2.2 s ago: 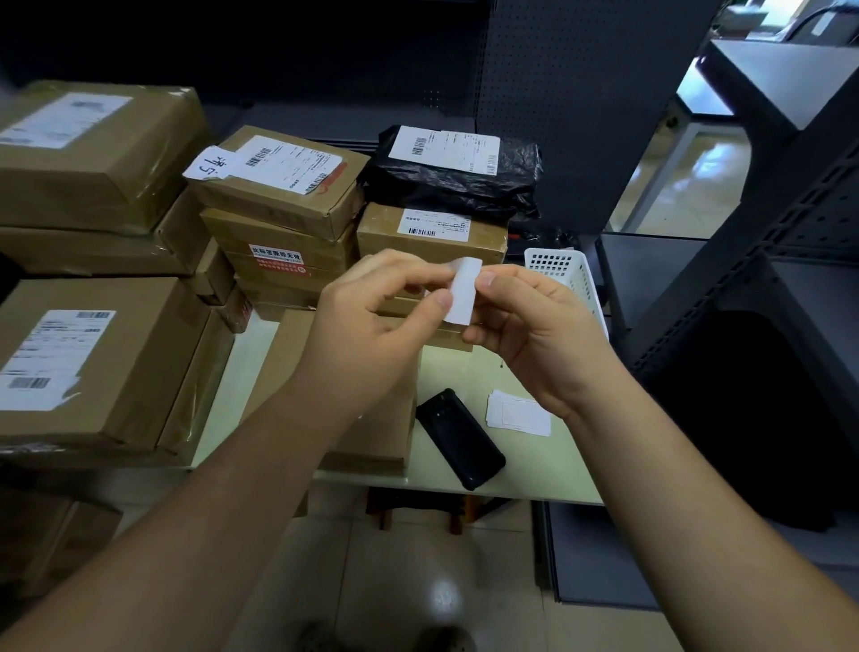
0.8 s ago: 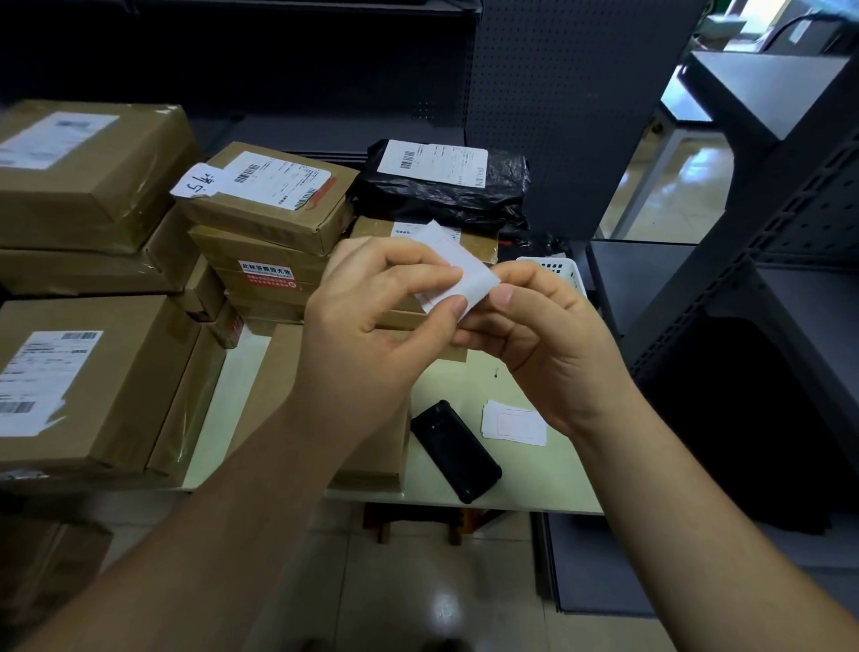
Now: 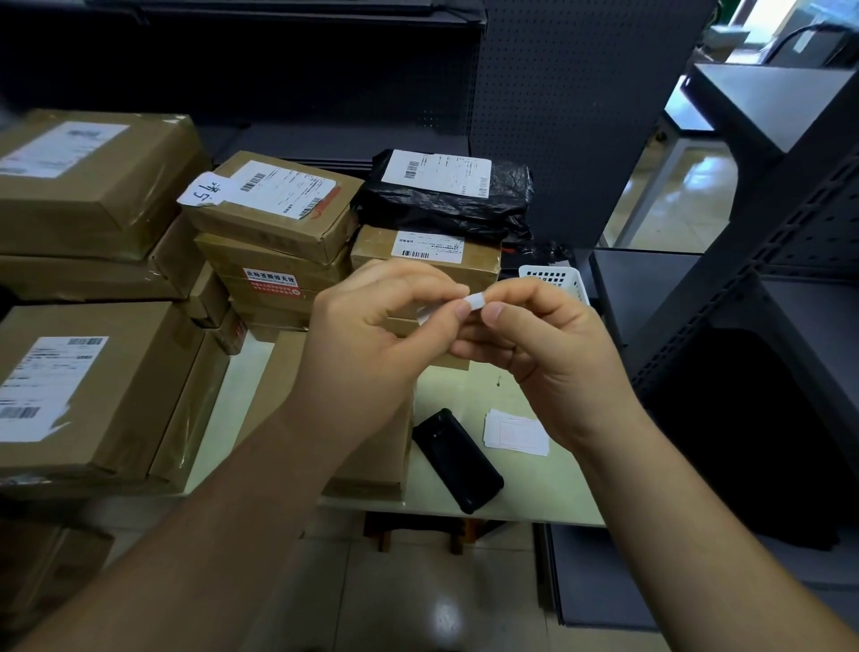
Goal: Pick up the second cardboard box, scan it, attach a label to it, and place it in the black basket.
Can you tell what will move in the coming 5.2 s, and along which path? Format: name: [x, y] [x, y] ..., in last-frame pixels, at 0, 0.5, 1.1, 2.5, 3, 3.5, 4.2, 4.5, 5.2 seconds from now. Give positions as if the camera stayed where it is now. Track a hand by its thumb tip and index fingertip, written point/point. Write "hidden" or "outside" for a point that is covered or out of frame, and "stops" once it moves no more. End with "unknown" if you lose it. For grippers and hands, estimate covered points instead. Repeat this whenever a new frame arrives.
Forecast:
white sticker label: [456, 307] [458, 309] [455, 313] [465, 316] [471, 295] [474, 277] [445, 318] [480, 324] [463, 338]
translucent label backing paper: hidden hidden hidden hidden hidden hidden [445, 273] [532, 347] [553, 354]
left hand: [453, 301]/[463, 291] [455, 303]/[464, 297] [452, 310]/[461, 304] [468, 317]/[470, 308] [469, 316]/[469, 308] [443, 300]/[451, 307] [419, 299]/[427, 309] [446, 310]/[454, 317] [446, 328]/[454, 331]
right hand: [483, 313]/[473, 307] [483, 316]/[471, 310] [479, 322]/[467, 320] [484, 321]/[484, 327] [480, 314]/[473, 320] [463, 312]/[457, 321] [467, 318]/[462, 321] [553, 357]/[548, 356] [566, 350]/[557, 339]

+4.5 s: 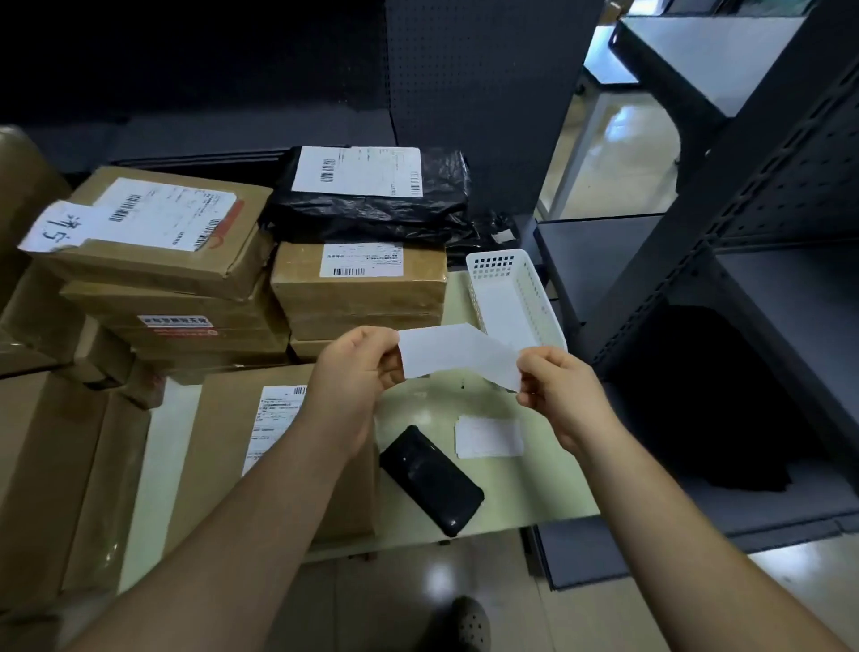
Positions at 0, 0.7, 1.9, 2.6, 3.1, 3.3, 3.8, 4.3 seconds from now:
white sticker label: [436, 350] [420, 360] [287, 428] [307, 502] [305, 513] stops
translucent label backing paper: [497, 360] [516, 352] hidden hidden hidden hidden hidden hidden
left hand: [395, 342]/[405, 346] [398, 352]/[408, 356] [244, 440]/[243, 427] [267, 518]/[250, 512] [268, 528]/[253, 525] [269, 530]/[266, 503] [259, 532]/[257, 509] [227, 553]/[182, 488]
right hand: [520, 368]/[515, 369] [529, 346]/[518, 335] [313, 423]/[320, 424] [333, 489]/[341, 490] [338, 498]/[347, 496] [333, 512]/[330, 485] [353, 509]/[353, 487] [328, 560]/[353, 481]

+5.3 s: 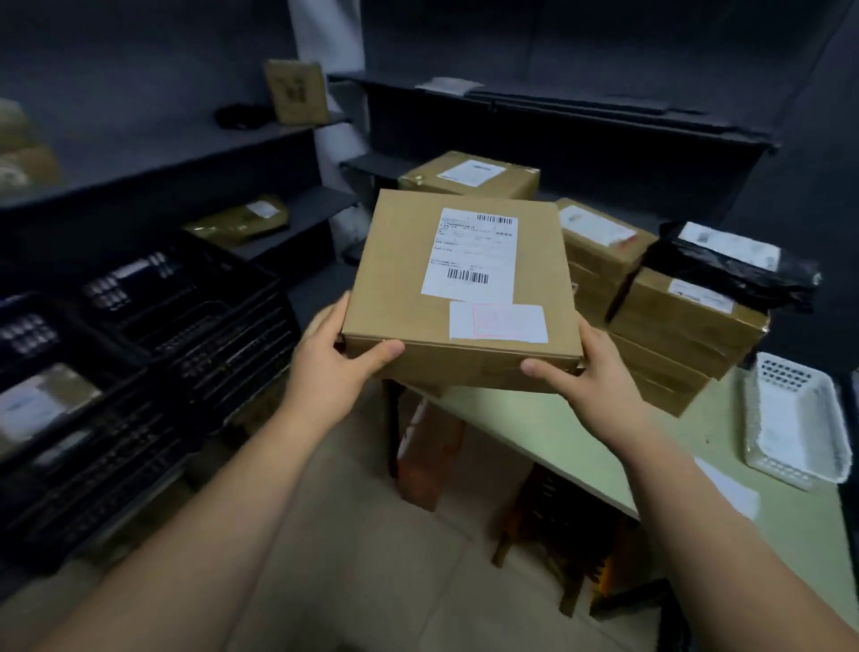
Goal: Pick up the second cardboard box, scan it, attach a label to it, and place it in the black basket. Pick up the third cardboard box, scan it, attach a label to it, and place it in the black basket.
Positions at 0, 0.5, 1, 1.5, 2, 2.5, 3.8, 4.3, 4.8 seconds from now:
flat cardboard box with shipping label: [466, 285] [33, 254] outside outside outside outside outside hidden hidden
white sticker label: [498, 323] [78, 283] outside outside [9, 380] [6, 383] outside hidden hidden
left hand: [393, 345]/[357, 287] outside outside outside outside outside [43, 290]/[57, 269] [304, 305]/[318, 280] [345, 302]/[338, 275]
right hand: [524, 363]/[545, 305] [164, 315]/[171, 256] outside [36, 370]/[48, 349] [48, 388]/[68, 370] [47, 393]/[65, 364] [89, 291]/[131, 274] [370, 340]/[408, 320] [414, 332]/[442, 317]

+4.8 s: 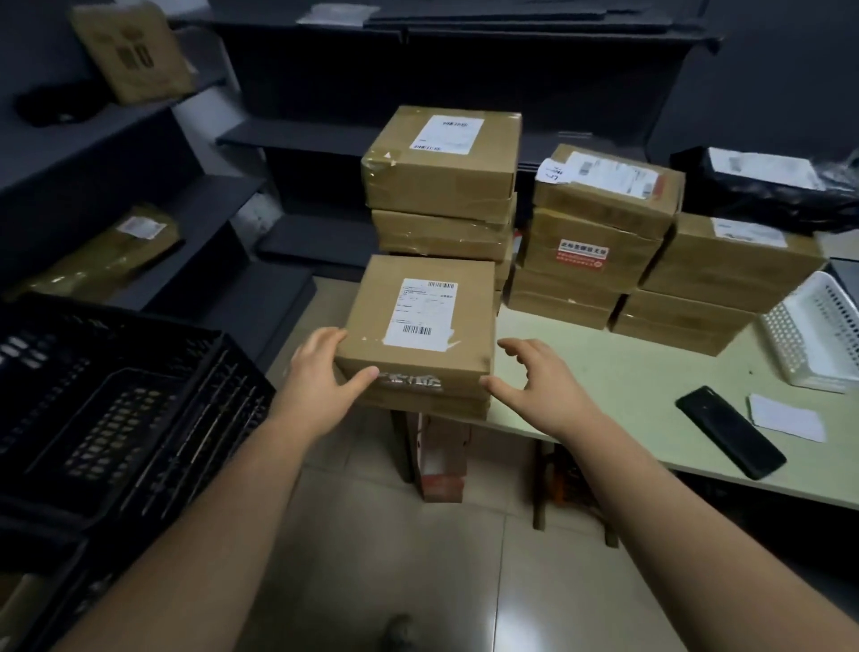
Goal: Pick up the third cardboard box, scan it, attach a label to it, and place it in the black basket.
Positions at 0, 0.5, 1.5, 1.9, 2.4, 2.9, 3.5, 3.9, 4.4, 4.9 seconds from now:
cardboard box with torn shipping label: [420, 323] [427, 325] [610, 365] [618, 363] stops
black handheld scanner phone: [730, 432] [730, 432] [730, 432] [719, 423] [758, 384] [801, 400] [720, 423] [734, 431] stops
white sticker label: hidden hidden hidden hidden hidden hidden [800, 413] [790, 415] [818, 408] [830, 315]
left hand: [373, 365]/[343, 326] [373, 367]/[343, 328] [584, 411]/[546, 378] [603, 400]/[562, 366] [602, 407]/[565, 375] [598, 410]/[566, 376] [664, 400]/[642, 375] [712, 390]/[690, 363] [716, 384]/[694, 363] [790, 312]/[776, 285]
right hand: [481, 379]/[499, 342] [453, 385]/[478, 346] [666, 419]/[669, 401] [717, 450]/[731, 411] [768, 408]/[757, 361] [826, 420]/[774, 368] [716, 450]/[719, 411] [799, 415]/[821, 423] [841, 413]/[832, 420] [848, 320]/[834, 323]

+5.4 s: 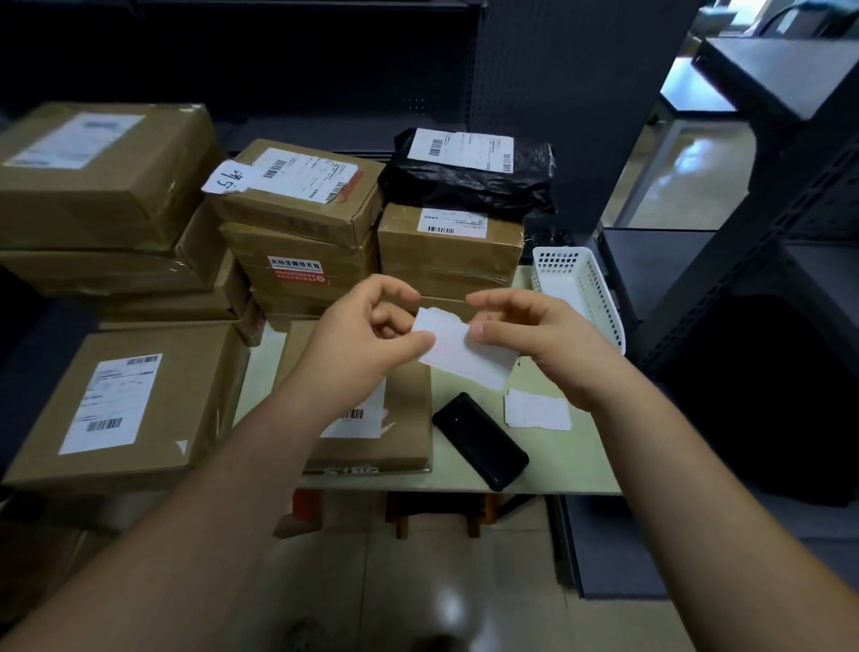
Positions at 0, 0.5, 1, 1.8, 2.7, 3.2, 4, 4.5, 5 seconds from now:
white sticker label: [464, 348] [441, 339] [448, 336] [454, 314] [463, 315] [442, 286] [522, 287] [516, 299] [478, 304]
translucent label backing paper: hidden hidden hidden hidden hidden hidden [564, 310] [576, 329] [578, 345]
left hand: [431, 336]/[419, 299] [452, 347]/[439, 309] [451, 329]/[456, 303] [466, 315]/[473, 295] [457, 314]/[467, 306] [418, 282]/[427, 289] [490, 289]/[501, 296] [497, 308]/[507, 310] [450, 308]/[465, 309]
right hand: [471, 331]/[466, 306] [452, 329]/[455, 331] [464, 317]/[473, 316] [475, 309]/[472, 315] [464, 318]/[467, 324] [461, 299]/[461, 306] [578, 319]/[570, 323] [597, 331]/[590, 324] [487, 353]/[493, 308]

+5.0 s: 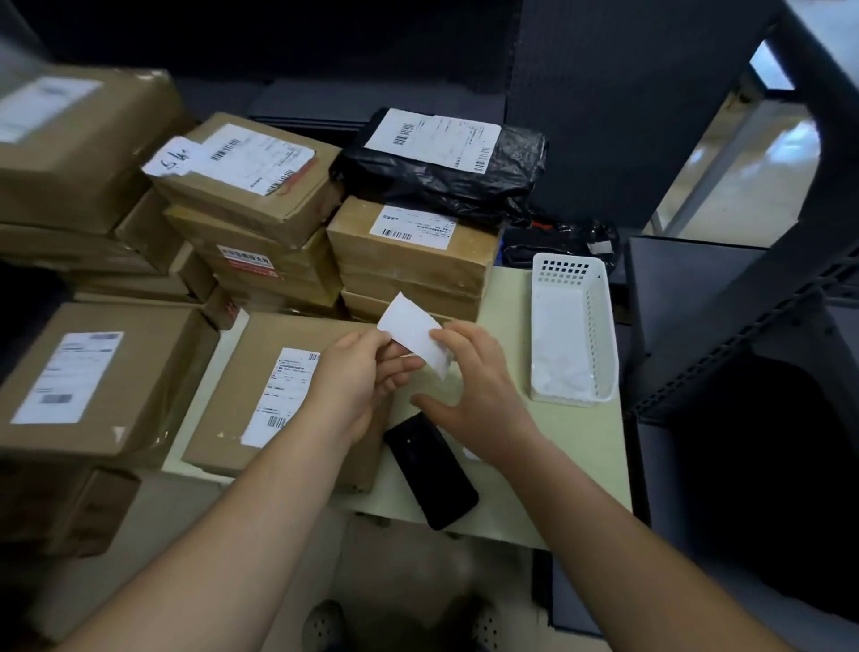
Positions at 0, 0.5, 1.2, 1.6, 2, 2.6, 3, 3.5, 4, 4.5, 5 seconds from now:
cardboard box with torn shipping label: [289, 399] [289, 399] [289, 399] [289, 399] [289, 399] [289, 399] [289, 399] [289, 402] [125, 430] outside outside
white sticker label: [415, 332] [316, 357] [301, 357] [316, 335] [323, 340] [320, 341] [320, 341] [295, 346] [86, 350] outside hidden
left hand: [381, 334]/[397, 336] [278, 343]/[292, 331] [268, 364]/[262, 340] [276, 373]/[278, 353] [278, 377]/[280, 354] [301, 366]/[297, 324] [285, 368]/[290, 330] [218, 478]/[211, 418] [31, 591]/outside outside unknown
right hand: [418, 390]/[434, 338] [342, 359]/[327, 369] [323, 353]/[327, 363] [337, 333]/[341, 342] [343, 339]/[361, 335] [337, 365]/[356, 341] [334, 374]/[360, 347] [302, 490]/[341, 433] [192, 547]/[233, 441] outside outside

